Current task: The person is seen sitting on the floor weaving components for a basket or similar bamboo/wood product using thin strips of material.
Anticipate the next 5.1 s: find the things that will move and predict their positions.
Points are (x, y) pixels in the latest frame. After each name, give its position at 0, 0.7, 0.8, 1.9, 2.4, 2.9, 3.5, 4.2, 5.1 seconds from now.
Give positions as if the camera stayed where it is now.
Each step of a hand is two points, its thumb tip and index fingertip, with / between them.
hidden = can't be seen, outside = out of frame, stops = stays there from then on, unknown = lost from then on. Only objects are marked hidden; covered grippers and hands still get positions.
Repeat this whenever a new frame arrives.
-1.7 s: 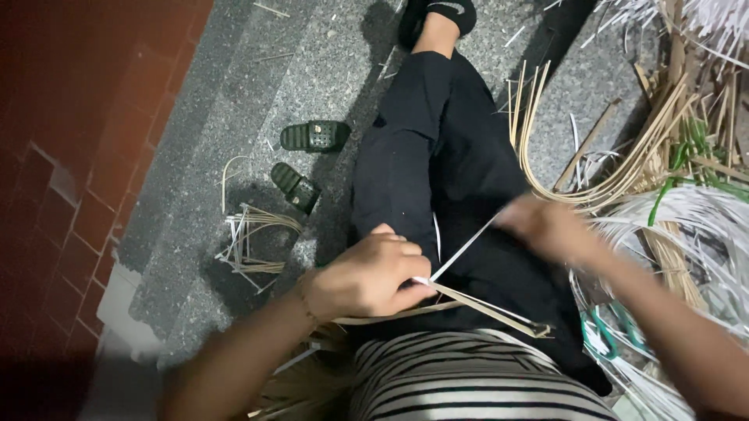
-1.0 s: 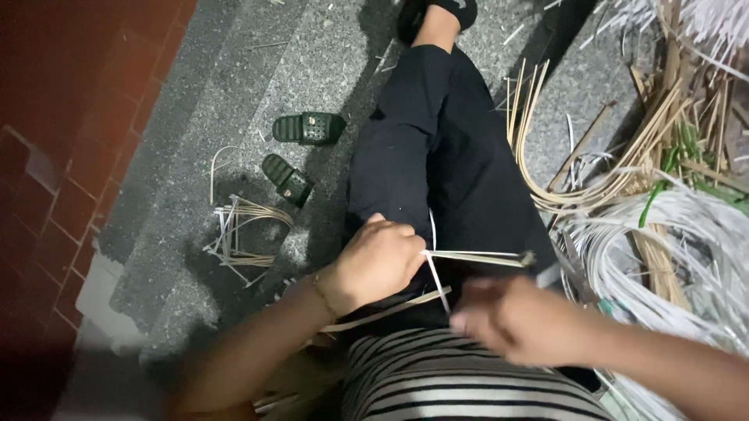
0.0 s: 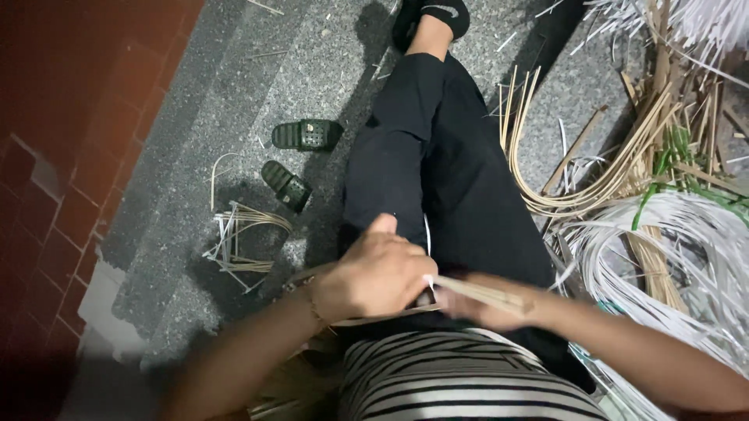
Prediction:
U-shaped bamboo frame with crossbar: (392, 292) (403, 297) (402, 301) (373, 281) (382, 282) stops
white binding strip: (434, 288) (468, 308) (484, 295) (468, 268) (437, 281) (441, 296) (445, 248) (437, 293) (445, 277)
left hand: (429, 278)/(419, 279) (436, 311)/(420, 302) (434, 311)/(418, 303) (426, 264)/(412, 267) (428, 269)/(415, 267) (435, 278)/(425, 276) (433, 290)/(426, 278) (430, 277)/(423, 278) (434, 291)/(427, 284)
right hand: (446, 297)/(444, 300) (447, 290)/(442, 301) (449, 287)/(450, 302) (470, 284)/(459, 282) (467, 316)/(448, 309) (462, 323)/(451, 321) (459, 246)/(460, 252) (448, 309)/(443, 320) (452, 278)/(449, 282)

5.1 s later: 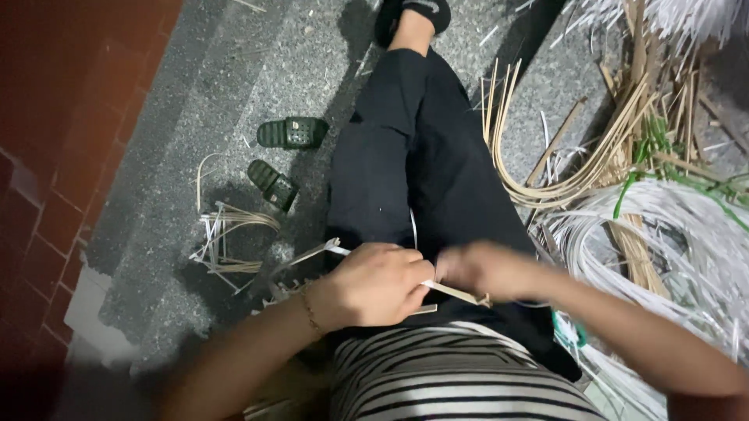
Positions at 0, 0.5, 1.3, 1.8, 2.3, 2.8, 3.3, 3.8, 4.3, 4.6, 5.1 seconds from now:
U-shaped bamboo frame with crossbar: (372, 287) (368, 288) (364, 286) (359, 284) (359, 284) (359, 285) (359, 296) (359, 293) (360, 292) (360, 291) (355, 275)
white binding strip: (438, 276) (441, 254) (437, 260) (435, 258) (431, 287) (434, 283) (443, 279) (441, 280) (444, 281) (453, 275) (444, 255)
left hand: (427, 290)/(420, 284) (428, 294)/(416, 288) (428, 292)/(419, 287) (423, 280)/(411, 278) (423, 275)/(416, 272) (424, 275)/(424, 271) (440, 295)/(428, 285) (435, 278)/(432, 273) (438, 285)/(437, 274) (447, 292)/(431, 285) (432, 246)/(423, 247)
right hand: (445, 277)/(442, 281) (461, 257)/(456, 263) (449, 259)/(451, 266) (454, 265)/(449, 270) (450, 308)/(445, 313) (452, 308)/(442, 309) (450, 286)/(457, 295) (454, 293)/(457, 288) (454, 295)/(449, 294) (457, 265)/(463, 291) (455, 280)/(472, 274)

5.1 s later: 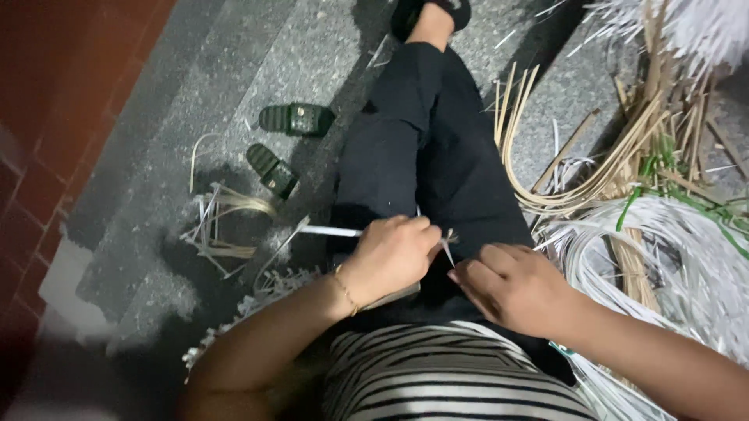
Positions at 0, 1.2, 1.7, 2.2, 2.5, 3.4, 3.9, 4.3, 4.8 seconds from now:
U-shaped bamboo frame with crossbar: (357, 267) (376, 284) (366, 285) (367, 273) (365, 269) (364, 273) (359, 260) (358, 263) (357, 247)
white binding strip: (448, 254) (460, 266) (448, 272) (454, 257) (459, 248) (457, 250) (446, 224) (446, 218) (375, 145)
left hand: (437, 244)/(428, 244) (407, 268)/(399, 259) (426, 274)/(431, 266) (446, 255)/(455, 241) (440, 250)/(448, 242) (438, 254)/(449, 246) (430, 223)/(439, 217) (438, 236)/(438, 229) (420, 198)/(428, 191)
right hand: (458, 279)/(475, 275) (460, 270)/(459, 274) (449, 278)/(446, 283) (452, 270)/(439, 278) (470, 261)/(459, 271) (463, 248)/(456, 251) (454, 246)/(464, 229) (456, 214)/(454, 204) (402, 317)/(395, 290)

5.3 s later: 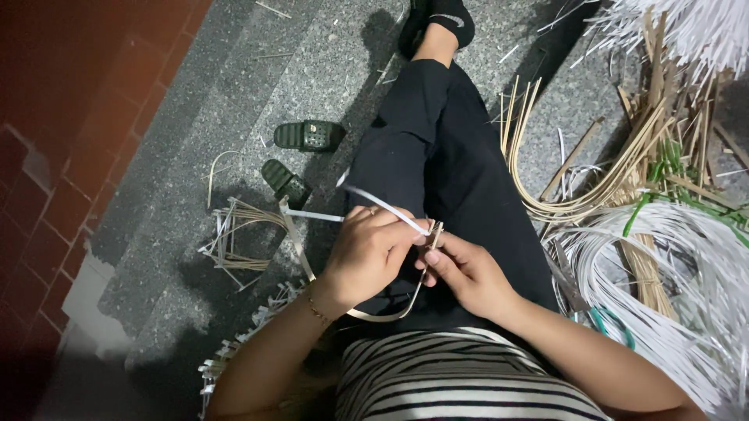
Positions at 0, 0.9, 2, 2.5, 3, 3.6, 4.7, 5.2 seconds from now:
U-shaped bamboo frame with crossbar: (357, 264) (354, 293) (355, 285) (355, 289) (356, 289) (356, 283) (356, 287) (372, 284)
white binding strip: (380, 203) (442, 189) (450, 253) (422, 317) (461, 180) (470, 323) (459, 318) (465, 178)
left hand: (413, 237)/(429, 226) (397, 241)/(395, 254) (414, 235)/(420, 224) (421, 238)/(426, 227) (427, 252)/(444, 242) (441, 244)/(435, 236) (440, 251)/(436, 241) (431, 225)/(428, 221)
right hand: (429, 255)/(414, 245) (414, 273)/(412, 279) (438, 296)/(436, 287) (439, 293)/(430, 280) (449, 201)/(440, 224) (467, 296)/(440, 270) (463, 299)/(447, 280) (528, 173)/(513, 160)

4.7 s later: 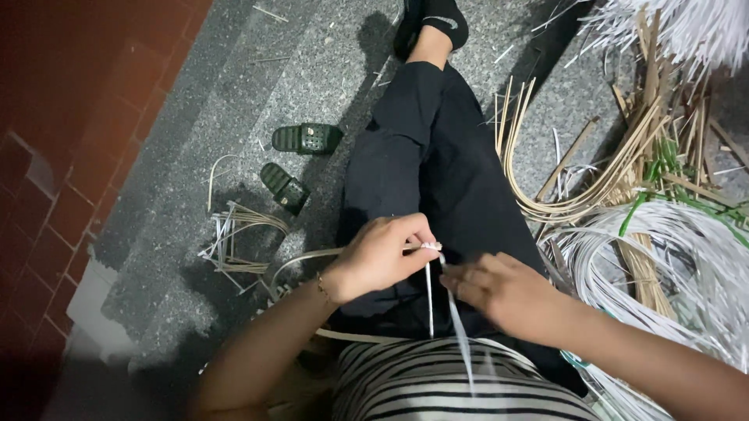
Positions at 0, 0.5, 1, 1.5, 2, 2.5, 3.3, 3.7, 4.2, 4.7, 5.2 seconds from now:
U-shaped bamboo frame with crossbar: (353, 292) (370, 290) (374, 293) (376, 304) (379, 288) (381, 290) (384, 288) (385, 292) (384, 299) (382, 298) (385, 291)
white binding strip: (458, 322) (456, 182) (474, 201) (481, 209) (447, 201) (455, 231) (456, 231) (450, 267) (436, 275) (406, 206) (409, 260)
left hand: (436, 255)/(432, 245) (427, 229)/(423, 225) (443, 246)/(439, 242) (446, 263)/(443, 254) (451, 234)/(443, 231) (429, 231)/(436, 223) (450, 246)/(443, 242) (440, 242)/(440, 232) (427, 256)/(440, 245) (423, 264)/(425, 246) (396, 257)/(394, 250)
right hand: (461, 302)/(444, 283) (520, 175)/(505, 163) (478, 196)/(476, 159) (505, 191)/(506, 180) (463, 198)/(461, 194) (450, 245)/(446, 238) (455, 217)/(453, 221) (447, 235)/(453, 224) (442, 258)/(430, 256) (429, 237)/(417, 234) (493, 275)/(493, 265)

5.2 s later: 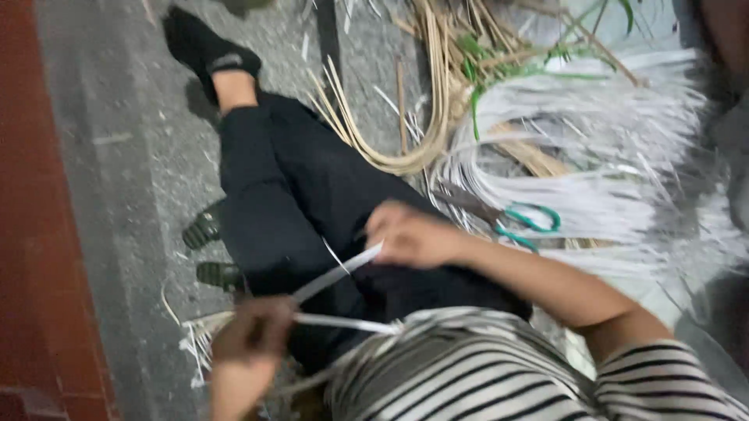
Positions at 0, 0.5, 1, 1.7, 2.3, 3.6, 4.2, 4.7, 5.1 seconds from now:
U-shaped bamboo frame with crossbar: (293, 345) (225, 276) (265, 220) (333, 226) (231, 264) hidden hidden hidden hidden
white binding strip: (337, 274) (271, 186) (382, 183) (376, 152) stops
green-handled scissors: (506, 219) (489, 215) (502, 264) (515, 229) (513, 219) stops
U-shaped bamboo strip: hidden hidden hidden hidden hidden (314, 316) (336, 317) (285, 328) (242, 338)
short bamboo stick: hidden hidden hidden hidden hidden hidden outside outside (341, 200)
left hand: (280, 311)/(278, 304) (311, 265)/(305, 247) (388, 268)/(368, 267) (219, 182)/(232, 165) (122, 331)/(123, 302) (238, 191)/(237, 176) (256, 226)/(264, 213) (223, 225)/(222, 203) (252, 221)/(252, 201)
right hand: (379, 254)/(375, 245) (510, 237)/(489, 200) (504, 288)/(479, 246) (495, 236)/(499, 201) (364, 178)/(359, 179) (345, 324)/(333, 311) (457, 10)/(461, 3) outside (338, 197)/(342, 205)

